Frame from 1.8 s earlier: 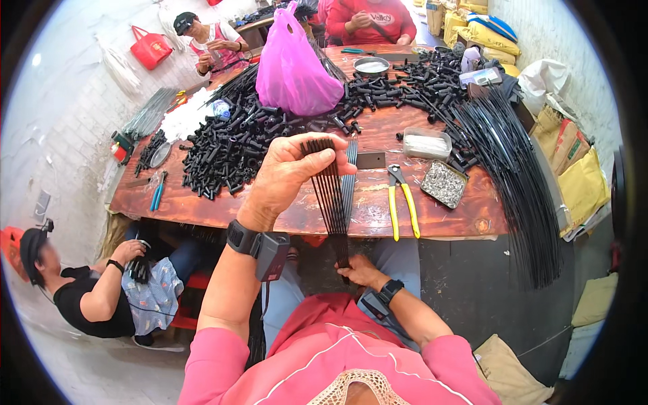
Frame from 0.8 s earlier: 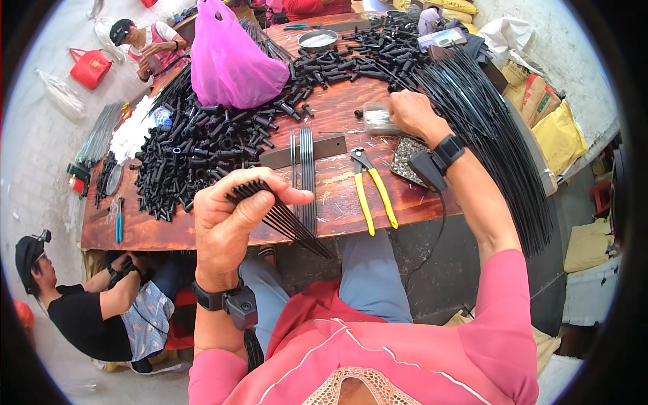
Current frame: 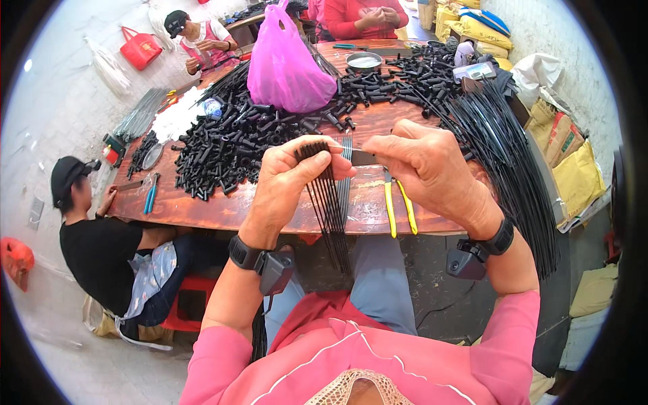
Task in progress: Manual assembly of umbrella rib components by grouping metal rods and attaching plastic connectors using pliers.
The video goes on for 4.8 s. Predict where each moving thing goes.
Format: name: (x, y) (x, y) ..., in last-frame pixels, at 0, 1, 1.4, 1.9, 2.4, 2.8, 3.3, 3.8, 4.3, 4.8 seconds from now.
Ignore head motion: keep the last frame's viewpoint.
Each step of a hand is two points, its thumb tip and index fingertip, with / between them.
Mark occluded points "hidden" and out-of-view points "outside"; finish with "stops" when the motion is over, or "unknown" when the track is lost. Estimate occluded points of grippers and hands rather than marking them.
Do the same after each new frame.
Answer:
bundle of black umbrella ribs: (326, 202) (331, 207) (337, 206) (336, 207) (340, 205) (342, 204) (343, 203) (334, 200) (323, 210) (323, 278)
thin metal wire: (349, 149) (339, 146) (347, 145) (347, 144) (343, 142) (342, 143) (342, 147) (334, 172) (328, 191) (318, 342)
left hand: (327, 153)/(340, 148) (337, 155)/(348, 147) (347, 157)/(360, 146) (347, 160)/(360, 146) (349, 163)/(356, 155) (351, 160)/(353, 159) (364, 170)/(370, 167) (343, 157)/(353, 158) (339, 182)/(334, 149) (354, 190)/(347, 158)
right hand: (391, 159)/(374, 146) (388, 157)/(360, 144) (379, 149)/(364, 141) (378, 144)/(363, 138) (378, 140)/(362, 134) (381, 140)/(363, 134) (367, 139)/(339, 110) (351, 237)/(352, 209) (323, 238)/(320, 225) (327, 271)/(331, 264)

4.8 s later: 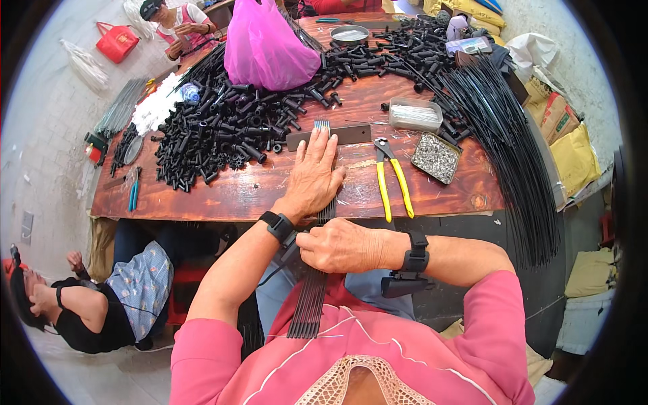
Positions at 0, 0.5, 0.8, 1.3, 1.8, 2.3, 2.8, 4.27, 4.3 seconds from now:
bundle of black umbrella ribs: (314, 268) (323, 228) (309, 200) (320, 244) (319, 251) (322, 233) (322, 241) stops
thin metal wire: (314, 336) (299, 236) (286, 162) (293, 315) (278, 349) (295, 244) (294, 292) (321, 306) (321, 309)
thin metal wire: hidden hidden hidden (363, 125) (333, 127) stops
right hand: (318, 261)/(321, 253) (418, 108)/(417, 105) (415, 112)/(414, 109) (383, 116)/(376, 114) (353, 127)/(343, 120) (358, 121)/(344, 116) (353, 121)/(342, 122) stops

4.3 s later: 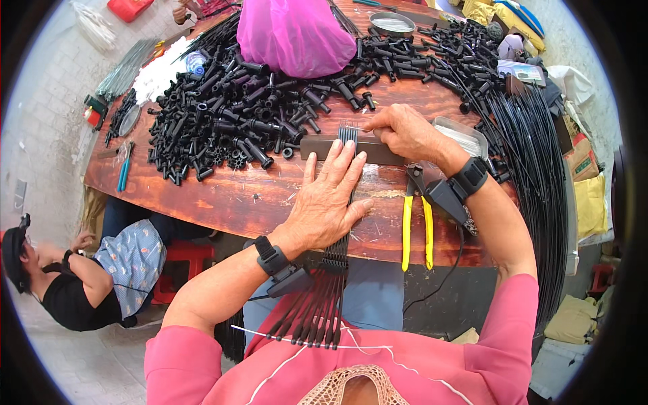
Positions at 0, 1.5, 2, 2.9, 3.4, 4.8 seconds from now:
thin metal wire: (312, 345) (289, 323) (280, 333) hidden hidden (289, 346)
thin metal wire: (356, 128) (416, 142) hidden hidden hidden hidden
thin metal wire: hidden hidden (401, 139) (364, 131) stops
right hand: (382, 132)/(366, 128) (461, 137)/(460, 132) (432, 136)/(426, 131) (389, 134)/(373, 125) (389, 137)/(374, 124) (401, 130)/(371, 124)

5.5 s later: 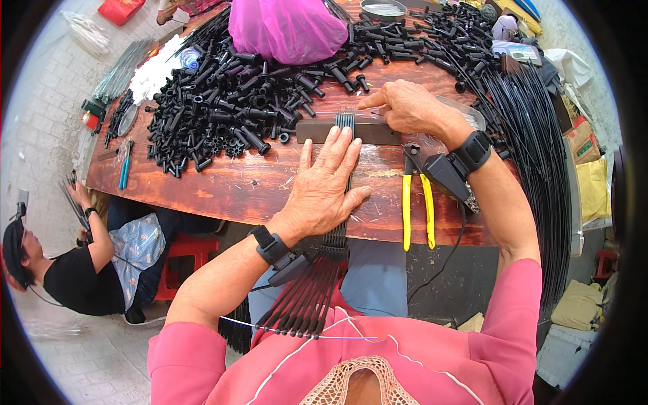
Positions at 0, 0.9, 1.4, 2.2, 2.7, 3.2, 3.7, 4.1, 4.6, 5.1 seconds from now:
bundle of black umbrella ribs: hidden (328, 264) (326, 264) (321, 251) (318, 243) (339, 222) (253, 286) (236, 256) (370, 197) (289, 270)
thin metal wire: hidden (299, 335) (296, 337) (305, 279) (310, 245) (302, 285) (292, 334) hidden hidden hidden
thin metal wire: (351, 112) (350, 112) (348, 112) (347, 114) (350, 113) (324, 213) (290, 329) hidden hidden hidden
right hand: (393, 110)/(362, 105) (382, 110)/(359, 102) (377, 110)/(356, 103) (359, 99)/(346, 87) (330, 268)/(315, 236) (243, 236)/(280, 160) (276, 148)/(273, 149) (243, 288)/(252, 224) (320, 210)/(323, 198) (276, 301)/(285, 277)

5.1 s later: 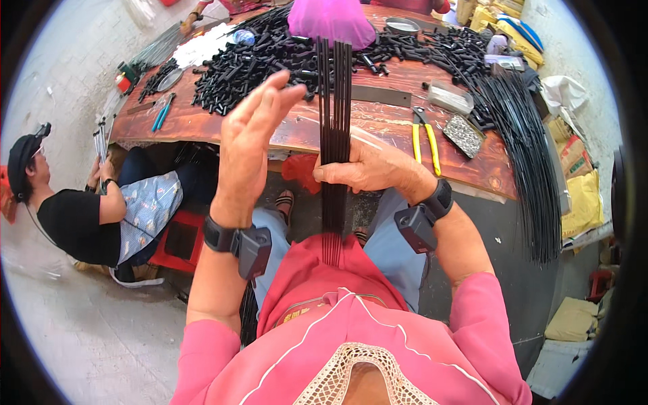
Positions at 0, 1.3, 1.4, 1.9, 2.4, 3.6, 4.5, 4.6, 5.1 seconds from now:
bundle of black umbrella ribs: (335, 152) (326, 246) (325, 246) (328, 244) (328, 242) (333, 238) stops
thin metal wire: hidden (317, 157) (317, 157) (321, 154) (315, 153) (334, 155) (326, 159) (326, 157) (320, 159)
left hand: (270, 88)/(287, 76) (304, 169)/(309, 167) (301, 169)/(307, 166) (290, 157)/(295, 155) (299, 160)/(303, 162) (312, 103)/(299, 100) (251, 113)/(244, 109) (252, 114)/(244, 112) (254, 110)/(256, 95)
right hand: (321, 176)/(326, 168) (304, 193)/(305, 205) (305, 191)/(305, 205) (309, 186)/(304, 201) (312, 183)/(307, 199) (325, 183)/(319, 198) (320, 186)/(315, 204) (318, 185)/(314, 204) (313, 191)/(308, 205)

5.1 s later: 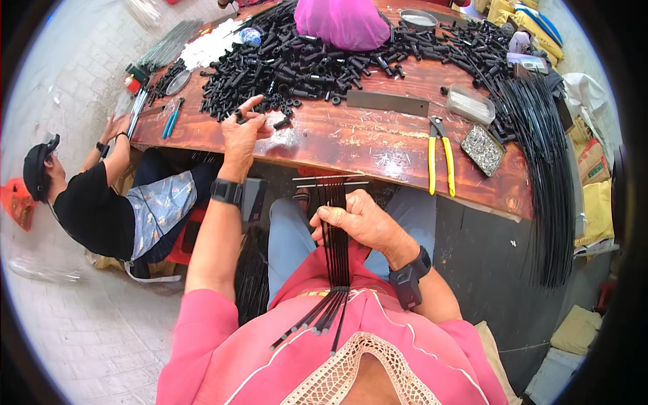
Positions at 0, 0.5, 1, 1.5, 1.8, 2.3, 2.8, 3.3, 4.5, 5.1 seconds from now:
thin metal wire: (328, 177) (323, 173) (327, 171) (328, 169) (327, 169) (328, 167) (336, 160) (335, 169) (336, 175) hidden
thin metal wire: (333, 184) (337, 179) (341, 177) (341, 177) (343, 176) (342, 174) (339, 166) (345, 173) hidden hidden
black plastic top connector: (241, 117) (311, 159) (320, 166) (320, 166) (322, 166) (315, 168) (315, 163) (318, 167) (322, 177) (329, 171)
black plastic flanged runner: hidden (280, 159) (288, 164) (286, 162) (285, 161) (285, 169) (284, 175) (283, 181) (289, 187) (292, 182)
left hand: (262, 117)/(263, 100) (302, 158)/(305, 141) (311, 165)/(317, 147) (311, 167)/(320, 146) (311, 167)/(319, 149) (312, 170)/(316, 160) (314, 165)/(312, 158) (312, 171)/(313, 163) (311, 175)/(318, 153) (314, 171)/(308, 150)
right hand: (320, 213)/(315, 224) (322, 207)/(318, 220) (325, 205)/(319, 218) (324, 203)/(321, 217) (324, 202)/(321, 217) (319, 200)/(320, 215) (325, 186)/(334, 205) (327, 193)/(331, 210) (329, 199)/(332, 207) (330, 188)/(333, 177)

